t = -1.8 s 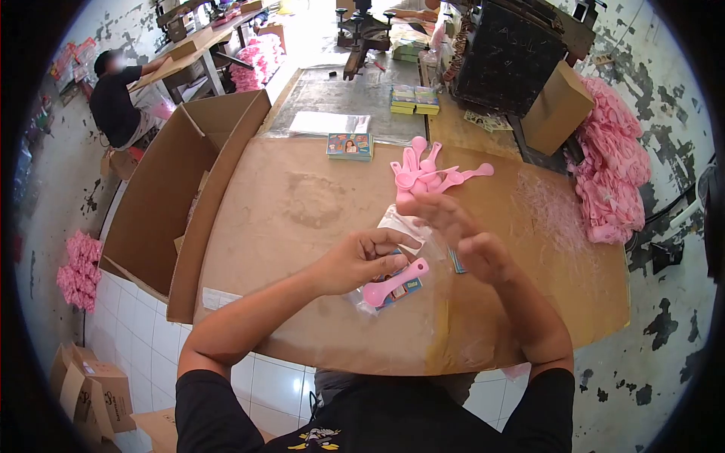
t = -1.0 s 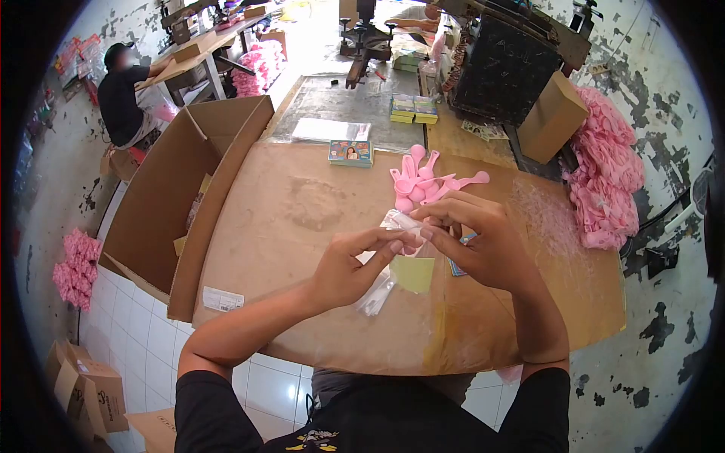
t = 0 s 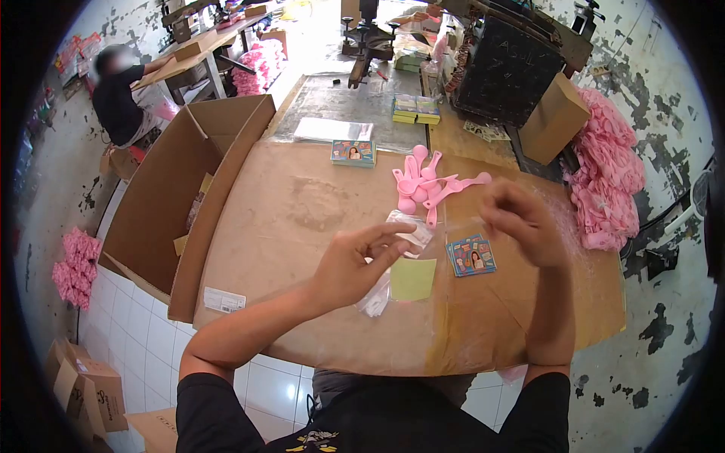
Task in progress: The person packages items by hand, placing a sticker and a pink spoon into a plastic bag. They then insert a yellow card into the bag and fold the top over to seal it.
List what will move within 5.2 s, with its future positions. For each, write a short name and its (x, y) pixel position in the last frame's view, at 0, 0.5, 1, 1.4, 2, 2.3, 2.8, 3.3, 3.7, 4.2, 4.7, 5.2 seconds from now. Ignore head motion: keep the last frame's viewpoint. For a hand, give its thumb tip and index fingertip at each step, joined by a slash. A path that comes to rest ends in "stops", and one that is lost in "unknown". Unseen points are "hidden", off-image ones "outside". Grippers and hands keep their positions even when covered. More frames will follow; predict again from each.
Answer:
clear packet with pink spoon and card: (412, 275) (407, 268) (412, 259) (414, 262) (414, 263) (413, 263) (416, 242) (213, 130) hidden hidden hidden hidden
blue picture card with yellow back: (471, 256) (471, 256) (471, 256) (471, 256) (471, 256) (471, 256) (471, 256) (471, 256) (480, 255) (466, 243) (447, 245) (455, 232)
left hand: (402, 251)/(408, 231) (398, 239)/(401, 220) (393, 230)/(399, 210) (396, 239)/(402, 231) (389, 238)/(399, 234) (395, 240)/(401, 233) (395, 231)/(398, 207) (252, 149)/(272, 131) (389, 243)/(383, 223) (385, 233)/(384, 223) (387, 229)/(388, 219) (399, 247)/(401, 233)
right hand: (486, 220)/(488, 218) (556, 214)/(554, 186) (422, 255)/(414, 227) (433, 244)/(425, 233) (441, 239)/(431, 235) (435, 244)/(427, 234) (434, 251)/(425, 225) (482, 229)/(475, 211) (476, 256)/(474, 242) (458, 248)/(456, 238) (446, 254)/(437, 233) (453, 240)/(449, 220)

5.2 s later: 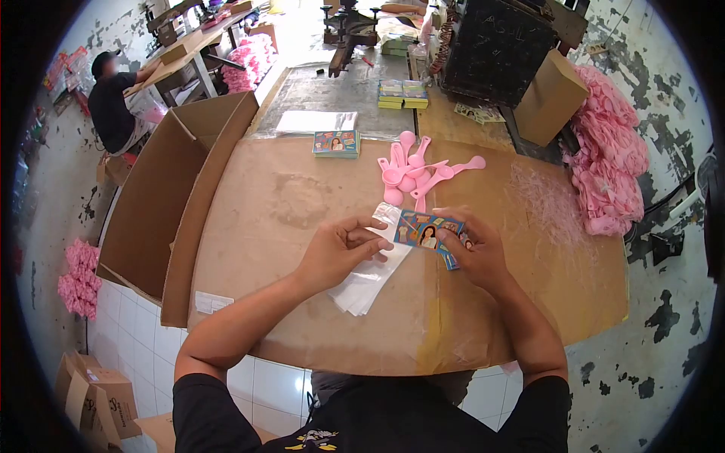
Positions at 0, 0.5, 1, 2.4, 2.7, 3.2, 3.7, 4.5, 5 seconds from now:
clear plastic bag: (362, 258) (371, 279) (370, 278) (379, 274) (379, 271) (373, 278) (391, 259) (382, 285) (380, 292)
blue picture card with yellow back: (428, 232) (408, 251) (377, 267) (381, 267) (381, 268) (365, 283) (362, 290) (356, 305) (360, 313)
pink plastic spoon: (464, 165) (464, 165) (464, 165) (416, 204) (402, 219) (372, 274) hidden hidden hidden
left hand: (382, 243)/(385, 228) (391, 262)/(395, 236) (387, 249)/(392, 226) (388, 247)/(394, 232) (385, 244)/(392, 227) (385, 247)/(395, 231) (393, 270)/(401, 234) (384, 255)/(390, 230) (385, 266)/(393, 241)
right hand: (441, 233)/(435, 212) (422, 242)/(419, 221) (417, 263)/(408, 251) (437, 182)/(435, 161) (421, 200)/(421, 180) (404, 247)/(395, 243) (418, 237)/(414, 226) (402, 243)/(398, 227) (403, 242)/(403, 230)

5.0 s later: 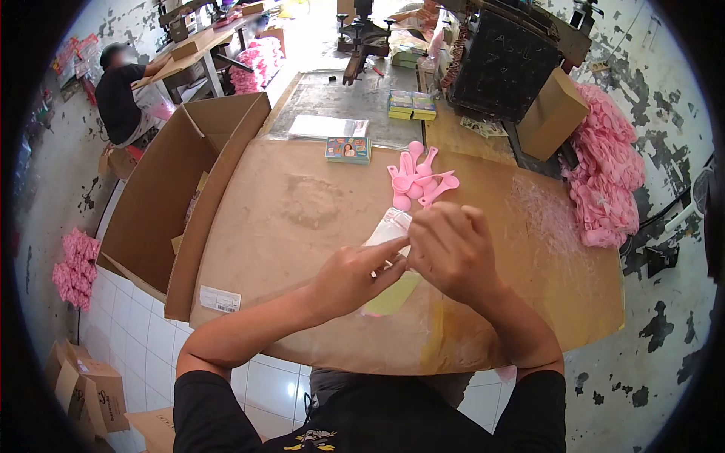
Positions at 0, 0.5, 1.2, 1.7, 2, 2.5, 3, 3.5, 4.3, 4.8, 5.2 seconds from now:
clear plastic bag: (392, 289) (400, 295) (400, 289) (402, 276) (400, 267) (407, 259) (407, 262) (405, 250) hidden hidden hidden
blue picture card with yellow back: (392, 294) (398, 299) (399, 295) (402, 281) (399, 272) (407, 258) (407, 260) (405, 248) hidden hidden hidden
pink plastic spoon: hidden (387, 316) (390, 314) (400, 299) (398, 289) (404, 280) (404, 284) (405, 271) hidden hidden hidden
blue picture card with yellow back: (474, 251) (474, 251) (474, 251) (474, 251) (474, 251) (474, 251) (474, 251) (474, 251) (468, 251) (469, 248) (423, 260)
left hand: (396, 265)/(405, 242) (404, 264)/(412, 235) (401, 262)/(407, 232) (395, 241)/(399, 217) (389, 235)/(395, 218) (389, 235)/(397, 226) (384, 236)/(394, 231) (387, 228)/(393, 208) (386, 240)/(378, 221) (377, 233)/(375, 221) (377, 233)/(378, 228)
right hand: (416, 242)/(417, 231) (438, 253)/(437, 242) (520, 211)/(520, 207) (537, 216)/(539, 192) (420, 265)/(413, 241) (427, 236)/(420, 226) (434, 238)/(424, 233) (423, 254)/(414, 230) (467, 249)/(465, 236) (472, 234)/(474, 226) (420, 268)/(417, 253)

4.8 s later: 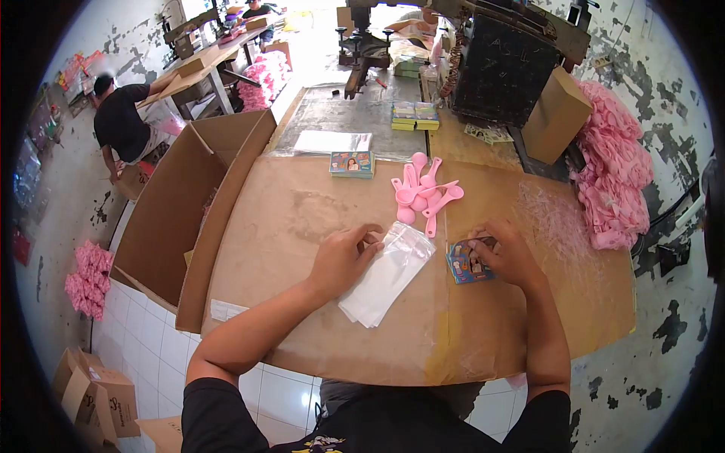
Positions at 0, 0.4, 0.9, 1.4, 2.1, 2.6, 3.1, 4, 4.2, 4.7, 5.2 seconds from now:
clear plastic bag: (385, 273) (374, 271) (372, 275) (374, 275) (364, 276) stops
blue picture card with yellow back: (470, 260) (424, 273) (426, 266) (422, 267) (425, 258) stops
left hand: (380, 247)/(378, 236) (379, 248)/(380, 243) (385, 252)/(390, 241) (388, 257)/(392, 248) (373, 226)/(348, 180) (373, 234)/(328, 175) (369, 229)/(321, 171) (370, 229)/(327, 168) (372, 229)/(332, 168) (380, 248)/(371, 196) (377, 255)/(376, 236)
right hand: (476, 245)/(478, 236) (424, 280)/(421, 266) (436, 270)/(423, 254) (430, 272)/(427, 263) (438, 275)/(495, 225) (416, 286)/(444, 240) (413, 287)/(432, 245) (414, 282)/(432, 241) (413, 281)/(432, 240) (418, 269)/(426, 226) (424, 268)/(426, 236)

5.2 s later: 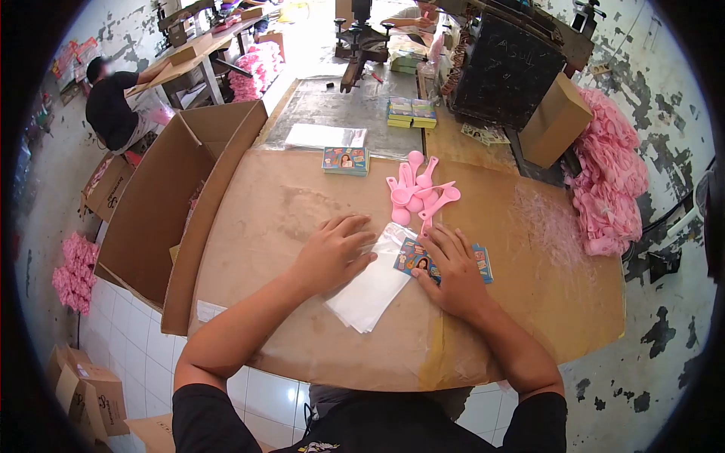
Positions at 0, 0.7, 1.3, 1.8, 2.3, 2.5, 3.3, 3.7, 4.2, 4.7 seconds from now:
clear plastic bag: (360, 279) (360, 279) (360, 279) (360, 279) (360, 279) (360, 279) (341, 276) (328, 276) (328, 276) (316, 277)
left hand: (372, 258)/(371, 237) (366, 249)/(370, 229) (351, 220)/(312, 158) (357, 226)/(318, 161) (368, 244)/(362, 182) (378, 276)/(380, 226) (374, 263)/(378, 240) (345, 241)/(335, 220) (355, 226)/(368, 192) (347, 252)/(336, 236)

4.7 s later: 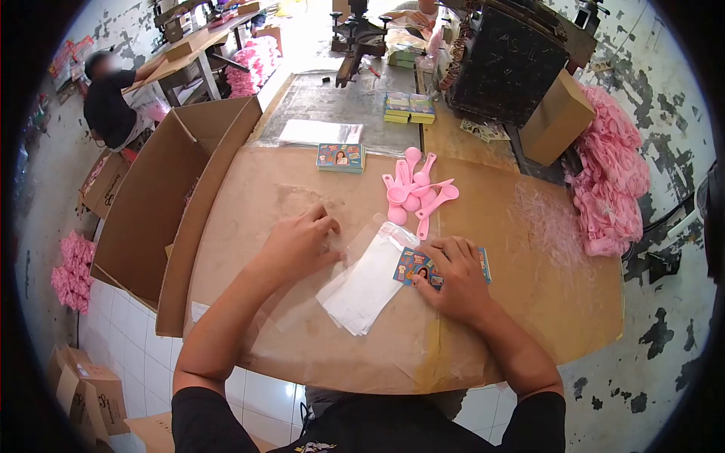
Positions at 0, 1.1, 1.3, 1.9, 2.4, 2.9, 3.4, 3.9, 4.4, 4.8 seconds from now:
clear plastic bag: (309, 280) (359, 301) (359, 301) (352, 291) (353, 300) (351, 293) (353, 298) (358, 294) (360, 300) (366, 304)
blue picture card with yellow back: (421, 270) (413, 298) (410, 302) (424, 261) (419, 278) (426, 264) (416, 278) (414, 281) (405, 273) (388, 288)
left hand: (341, 253)/(330, 236) (388, 289)/(393, 267) (391, 291)/(394, 265) (378, 268)/(383, 245) (378, 279)/(388, 256) (378, 272)/(386, 245) (378, 276)/(389, 250) (378, 279)/(389, 253) (387, 283)/(393, 257) (390, 285)/(395, 260)
right hand: (420, 281)/(424, 252) (401, 298)/(402, 284) (401, 297)/(403, 289) (430, 269)/(425, 253) (430, 276)/(420, 257) (436, 264)/(436, 243) (428, 276)/(423, 260) (427, 279)/(418, 264) (427, 269)/(434, 238) (414, 283)/(413, 266)

